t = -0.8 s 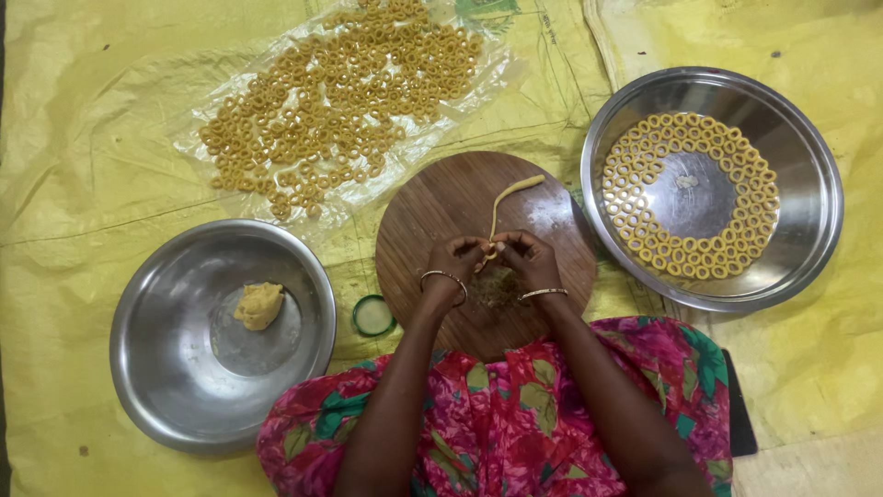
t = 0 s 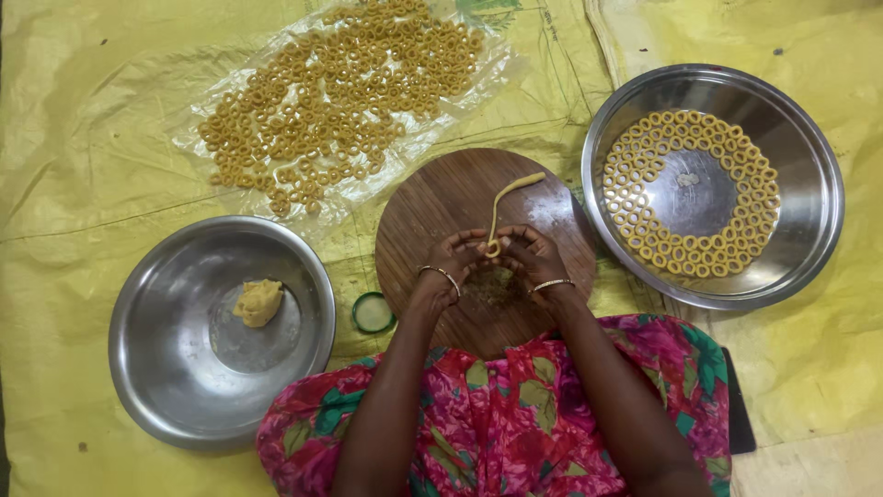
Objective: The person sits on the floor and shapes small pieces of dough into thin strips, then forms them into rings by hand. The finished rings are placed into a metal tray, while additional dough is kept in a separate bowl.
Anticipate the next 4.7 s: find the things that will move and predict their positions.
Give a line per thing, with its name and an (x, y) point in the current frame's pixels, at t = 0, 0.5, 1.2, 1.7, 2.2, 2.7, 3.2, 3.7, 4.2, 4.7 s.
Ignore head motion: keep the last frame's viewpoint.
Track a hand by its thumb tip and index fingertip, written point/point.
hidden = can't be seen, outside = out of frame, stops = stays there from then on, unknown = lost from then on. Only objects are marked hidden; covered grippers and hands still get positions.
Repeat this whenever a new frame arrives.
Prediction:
left hand: (482, 244)/(482, 233) (474, 241)/(474, 232) (478, 238)/(479, 233) (481, 237)/(479, 226) (533, 358)/(532, 342) (534, 420)/(536, 399) (486, 342)/(496, 320) (479, 251)/(475, 238) (481, 251)/(473, 231) (480, 247)/(472, 231)

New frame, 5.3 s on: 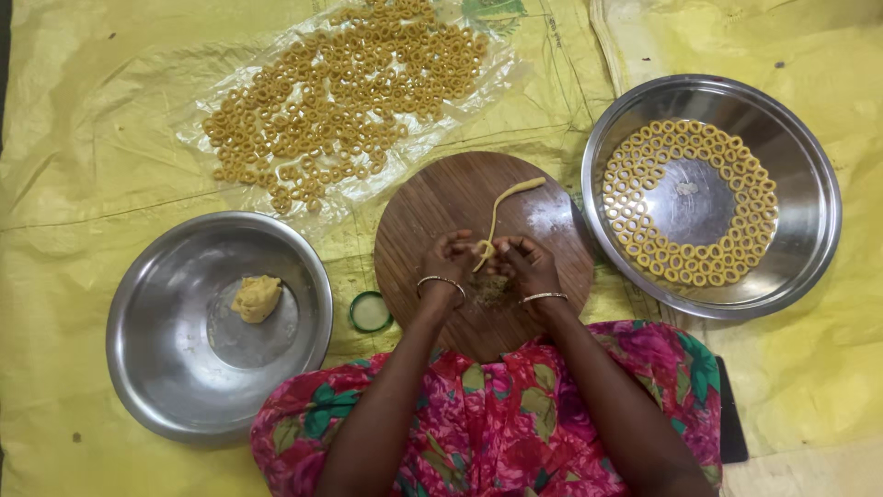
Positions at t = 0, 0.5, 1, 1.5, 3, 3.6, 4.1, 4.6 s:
long dough strip: (499, 199) (499, 203) (499, 199) (507, 222) (511, 213) (511, 214) (518, 211) (518, 211)
small dough ring: (484, 248) (445, 262) (442, 259) stops
left hand: (475, 249)/(468, 236) (437, 250)/(437, 248) (456, 244)/(458, 244) (474, 254)/(475, 253) (483, 252)/(484, 249) (482, 254)/(483, 251) stops
right hand: (502, 247)/(496, 245) (481, 280)/(477, 269) (483, 269)/(481, 256) (481, 290)/(479, 279) (495, 254)/(495, 247) (507, 247)/(506, 240) (496, 258)/(494, 243) (493, 263)/(495, 251)

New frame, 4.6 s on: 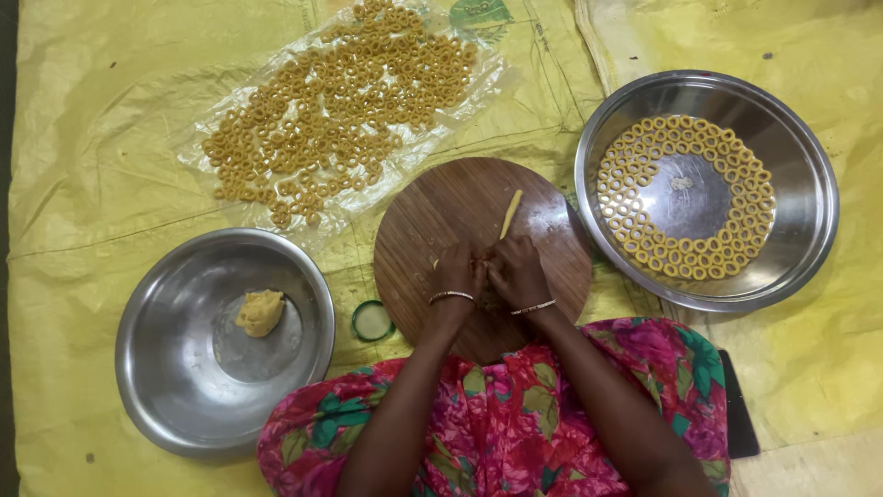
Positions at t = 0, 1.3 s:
left hand: (481, 261)/(472, 254) (461, 246)/(460, 241)

